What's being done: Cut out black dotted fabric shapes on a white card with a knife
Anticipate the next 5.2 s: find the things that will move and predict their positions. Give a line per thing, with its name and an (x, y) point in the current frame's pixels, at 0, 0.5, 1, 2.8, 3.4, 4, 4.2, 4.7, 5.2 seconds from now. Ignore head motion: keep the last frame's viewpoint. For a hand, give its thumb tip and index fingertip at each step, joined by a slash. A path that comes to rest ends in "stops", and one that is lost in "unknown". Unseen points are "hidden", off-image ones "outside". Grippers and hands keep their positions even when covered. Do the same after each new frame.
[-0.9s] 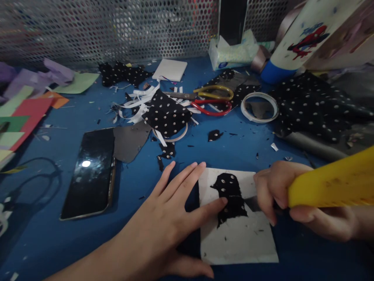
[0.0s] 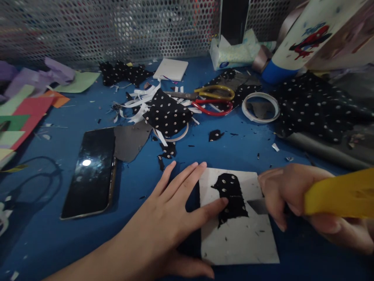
yellow utility knife: (324, 197) (317, 198) (323, 202) (318, 228) (317, 215) (319, 250) (315, 263) (314, 243) outside
left hand: (206, 275)/(228, 200) (210, 276)/(227, 200) (207, 275)/(227, 201) (207, 274)/(227, 199) (209, 274)/(227, 200) (208, 274)/(220, 190) (211, 278)/(214, 182) outside/(217, 183) (209, 255)/(213, 185)
right hand: (323, 235)/(298, 215) (292, 234)/(284, 213) (330, 245)/(294, 220) outside/(293, 235) (320, 266)/(287, 222) outside/(293, 258) outside/(286, 272) outside/(276, 253) outside

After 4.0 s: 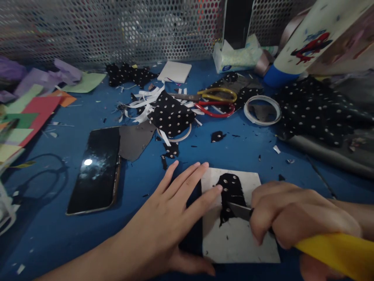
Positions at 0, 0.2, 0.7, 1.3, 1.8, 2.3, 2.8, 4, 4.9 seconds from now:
yellow utility knife: (318, 247) (315, 261) (314, 242) outside (243, 226) (243, 226) outside (307, 269) (323, 253)
left hand: (209, 273)/(221, 190) (212, 276)/(216, 181) outside/(219, 183) (210, 254)/(215, 184) (214, 256)/(216, 183) (218, 244)/(223, 187) (223, 270)/(223, 186) (224, 277)/(222, 187) (224, 276)/(224, 188)
right hand: outside/(293, 255) outside/(286, 270) outside/(277, 251) outside/(280, 280) outside/(277, 279) outside/(271, 272) outside outside/(278, 270) outside/(298, 267)

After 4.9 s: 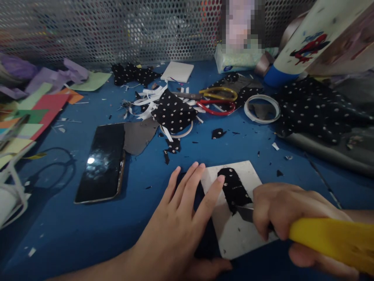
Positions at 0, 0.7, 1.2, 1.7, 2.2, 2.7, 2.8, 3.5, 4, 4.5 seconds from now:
yellow utility knife: (313, 234) (306, 242) (301, 246) (308, 241) (299, 250) (310, 237) (309, 238) (302, 238) (309, 243) (313, 249)
right hand: outside/(291, 249) outside/(281, 252) outside/(277, 251) outside/(284, 252) outside/(275, 254) outside/(286, 243) outside/(283, 243) (276, 272)/(275, 244) (288, 276)/(280, 245) outside/(283, 252)

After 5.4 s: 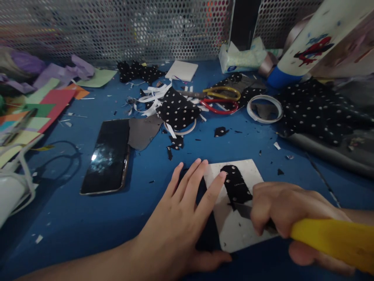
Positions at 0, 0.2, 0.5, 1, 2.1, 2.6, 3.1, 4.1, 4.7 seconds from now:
yellow utility knife: (313, 234) (310, 236) (305, 237) (303, 235) (296, 230) (307, 227) (298, 228) (343, 144) (370, 154)
right hand: (302, 278)/(288, 243) outside/(283, 243) (294, 279)/(282, 246) (274, 260)/(276, 241) (263, 249)/(271, 235) (285, 264)/(282, 232) (273, 261)/(273, 235) (280, 177)/(279, 181) (296, 183)/(273, 184)

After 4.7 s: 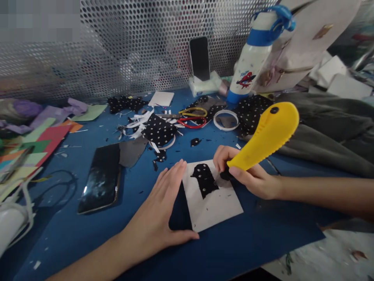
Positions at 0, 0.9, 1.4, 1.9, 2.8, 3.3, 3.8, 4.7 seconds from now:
yellow utility knife: (259, 144) (235, 138) (243, 150) (271, 197) (250, 152) (271, 208) (250, 150) (251, 150)
left hand: (197, 230)/(186, 166) (195, 238)/(189, 168) (196, 235)/(189, 169) unknown
right hand: (229, 168)/(224, 173) (224, 163)/(215, 160) (222, 183)/(215, 177) (223, 194)/(218, 192) (220, 186)/(214, 179) (219, 201)/(216, 199) (219, 187)/(215, 181) (219, 188)/(216, 179)

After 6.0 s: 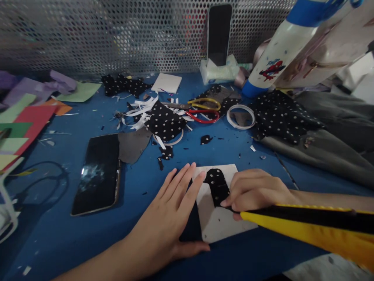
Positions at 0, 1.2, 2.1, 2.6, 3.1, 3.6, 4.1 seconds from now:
yellow utility knife: (304, 227) (300, 179) (256, 145) (251, 146) (248, 149) (248, 144) (239, 158)
white card with black dotted fabric: (223, 202) (223, 202) (223, 202) (226, 209) (228, 225) (220, 246) (217, 240)
right hand: (239, 220)/(235, 215) (244, 198)/(242, 193) (237, 172)/(236, 169) (236, 171)/(235, 168) (233, 178)/(230, 170) (231, 168)/(227, 165) (236, 164)/(242, 164)

